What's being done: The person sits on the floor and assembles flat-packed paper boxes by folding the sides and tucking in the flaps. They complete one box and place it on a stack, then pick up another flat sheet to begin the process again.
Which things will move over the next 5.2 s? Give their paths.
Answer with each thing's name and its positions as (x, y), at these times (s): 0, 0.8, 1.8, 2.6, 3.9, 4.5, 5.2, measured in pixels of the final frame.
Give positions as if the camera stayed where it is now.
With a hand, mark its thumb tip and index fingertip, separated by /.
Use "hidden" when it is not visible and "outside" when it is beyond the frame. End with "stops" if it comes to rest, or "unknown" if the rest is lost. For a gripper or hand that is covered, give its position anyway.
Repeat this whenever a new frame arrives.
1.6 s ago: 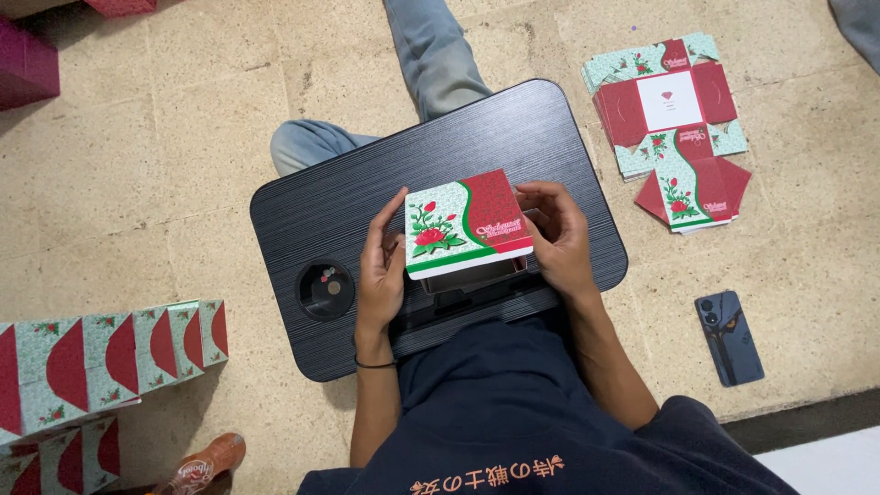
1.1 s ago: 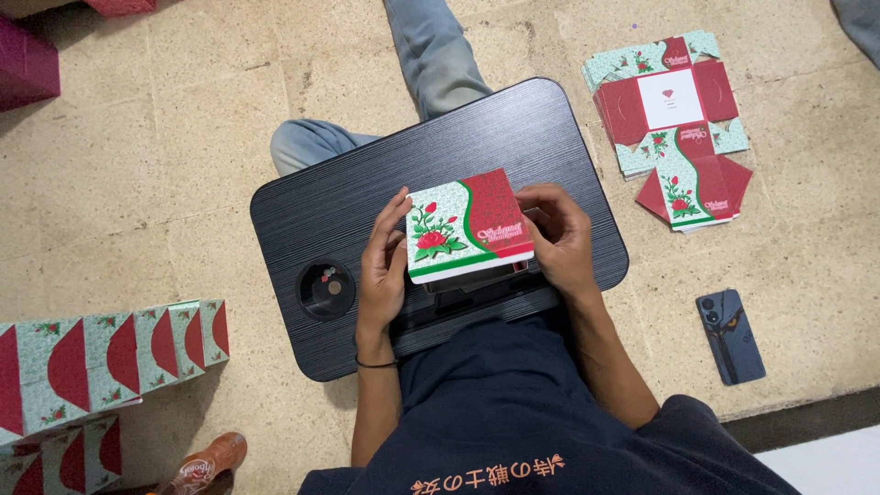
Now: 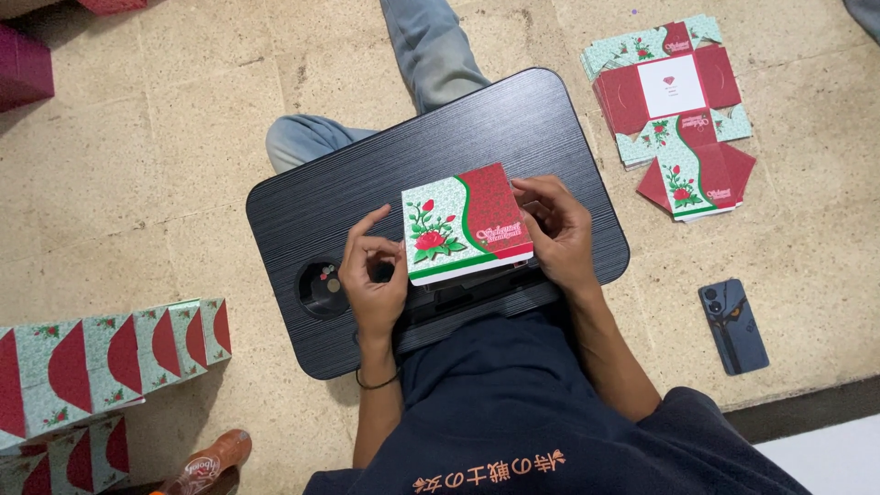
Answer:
red and green floral paper box: (465, 227) (466, 226) (465, 229) (464, 230) (472, 275) (440, 290) (471, 298)
left hand: (403, 244)/(397, 252) (395, 255)/(400, 246) (411, 254)/(412, 218) (424, 256)/(418, 223) (455, 295)/(458, 257) (389, 274)/(391, 258) (427, 312)/(446, 294)
right hand: (516, 208)/(514, 178) (516, 207)/(516, 179) (513, 207)/(510, 183) (515, 208)/(505, 200) (502, 245)/(498, 210) (491, 272)/(470, 256) (491, 286)/(485, 287)

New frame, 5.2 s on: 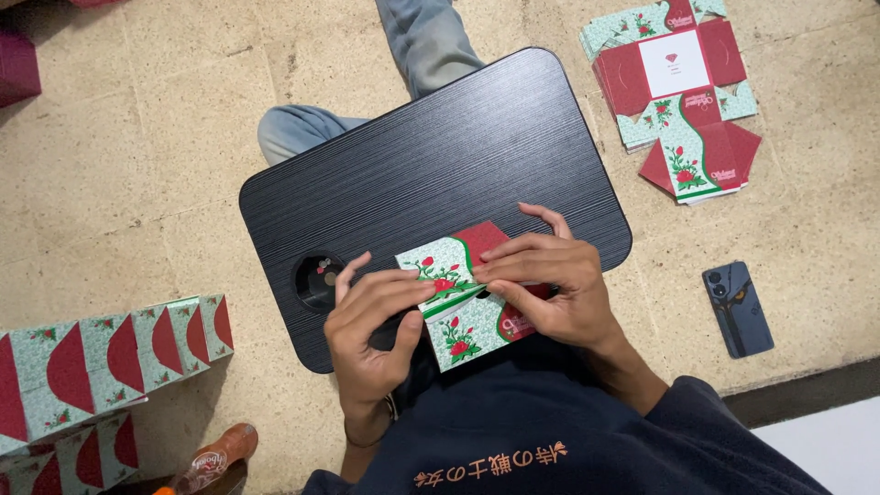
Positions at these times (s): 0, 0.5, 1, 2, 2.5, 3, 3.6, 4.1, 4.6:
red and green floral paper box: (465, 294) (462, 294) (454, 283) (457, 272) (459, 274) (457, 274) (454, 270) (459, 275) (448, 266)
left hand: (419, 310)/(439, 291) (431, 302)/(434, 304) (396, 279)/(401, 261) (462, 327)/(470, 295) (459, 318)/(475, 302) (460, 322)/(474, 306) (458, 311)/(436, 268) (425, 319)/(423, 268) (405, 329)/(385, 270)
right hand: (485, 281)/(479, 283) (473, 286)/(468, 285) (488, 281)/(479, 252) (475, 281)/(475, 260) (476, 261)/(472, 246) (479, 252)/(467, 248) (495, 260)/(473, 270) (497, 268)/(490, 283) (498, 312)/(487, 259)

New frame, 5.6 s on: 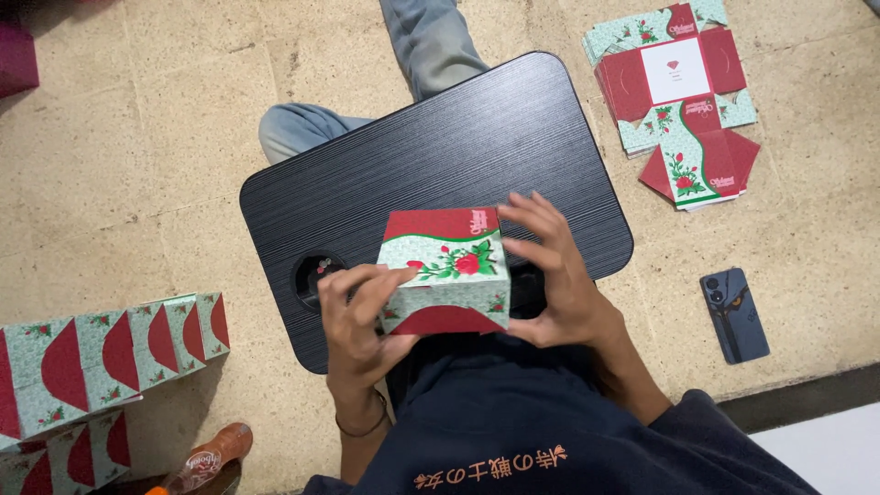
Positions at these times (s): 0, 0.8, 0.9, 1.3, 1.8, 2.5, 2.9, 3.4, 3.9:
red and green floral paper box: (444, 271) (455, 271) (455, 271) (464, 305) (440, 262) (445, 259) (469, 289) (447, 270) (456, 262)
left hand: (434, 312)/(395, 277) (449, 305)/(441, 269) (449, 307)/(438, 273) (441, 331)/(366, 257) (439, 308)/(436, 292) (455, 300)/(472, 287) (437, 324)/(324, 268) (444, 309)/(323, 340) (443, 314)/(384, 344)
right hand: (481, 317)/(499, 242) (476, 322)/(463, 279) (477, 320)/(464, 281) (521, 338)/(535, 256) (497, 336)/(484, 255) (458, 367)/(460, 270) (504, 336)/(511, 262) (496, 279)/(525, 196) (516, 326)/(505, 199)

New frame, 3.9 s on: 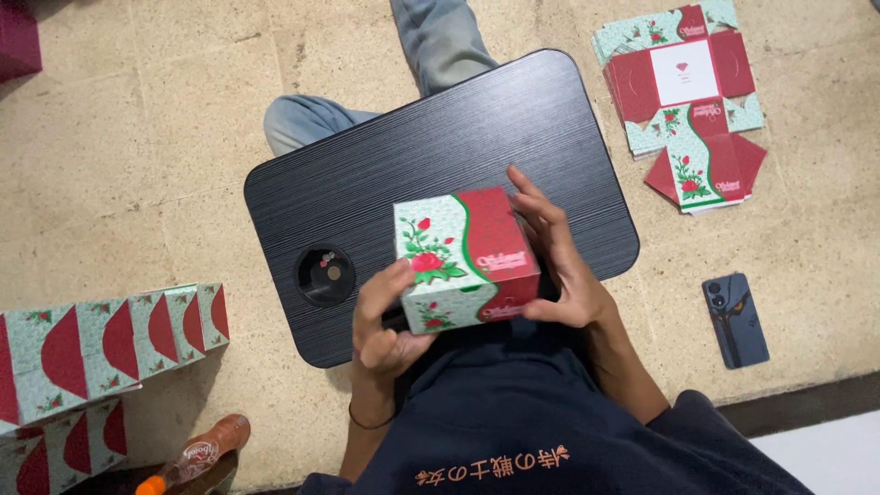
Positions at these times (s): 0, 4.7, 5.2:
right hand: (523, 324)/(515, 196) outside (316, 405)/(343, 422)

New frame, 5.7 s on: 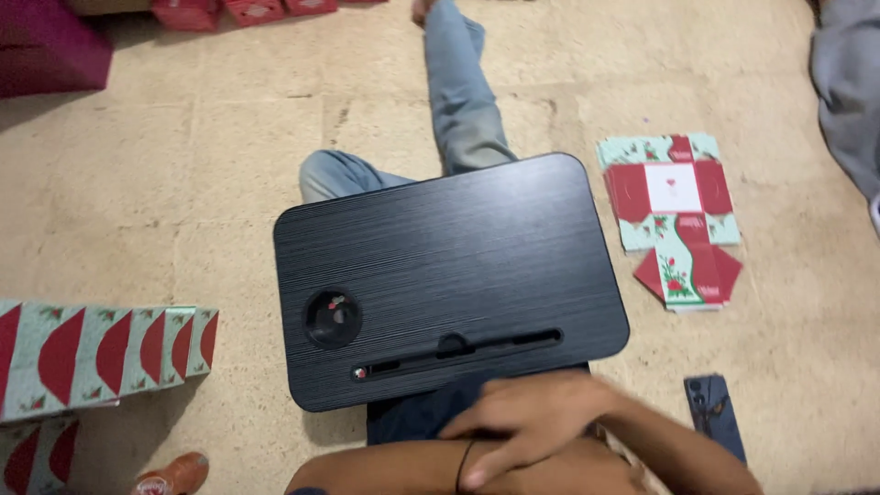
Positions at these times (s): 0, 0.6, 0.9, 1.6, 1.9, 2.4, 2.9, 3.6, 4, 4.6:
flat floral die-cut box sheet: (675, 213) (675, 213) (680, 221) (845, 145) (714, 171) (533, 246) (465, 280) (400, 291) (395, 291) (399, 298)
left hand: outside (515, 393)/(525, 386) (528, 377)/(534, 368) (521, 367)/(527, 363) (457, 374)/(473, 287) (409, 312)/(376, 277) (376, 306)/(328, 273) (357, 319)/(331, 285) (450, 322)/(448, 284) (475, 333)/(470, 289)
right hand: (465, 485)/(446, 453) (617, 239)/(662, 220) (615, 249)/(643, 233) outside (637, 295)/(636, 293) (580, 290)/(575, 281) (465, 355)/(459, 342) (550, 307)/(559, 288) (526, 311)/(524, 289) (494, 296)/(485, 281)

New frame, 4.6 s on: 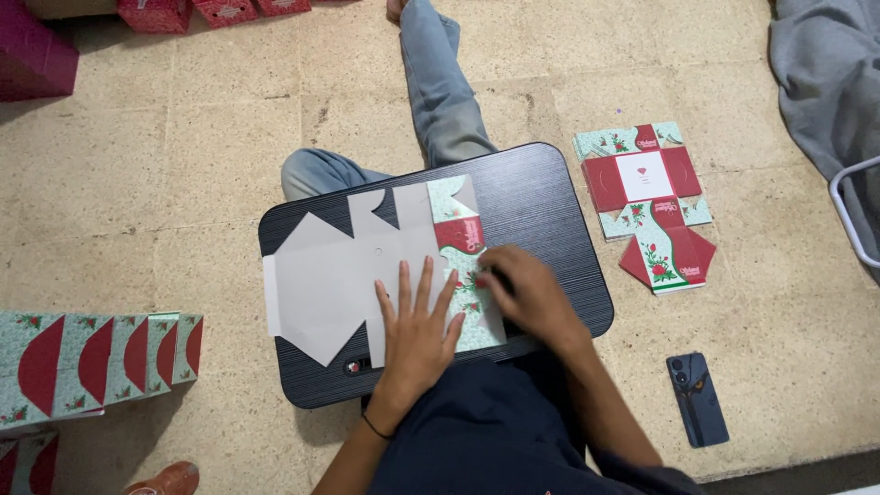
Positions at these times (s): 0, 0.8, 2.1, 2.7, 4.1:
flat floral die-cut box sheet: (392, 271) (398, 276) (415, 268) (412, 257) (385, 260)
right hand: (482, 277)/(474, 263) (492, 231)/(506, 233) (524, 284)/(521, 244) (519, 296)/(509, 271) (497, 279)/(505, 265)

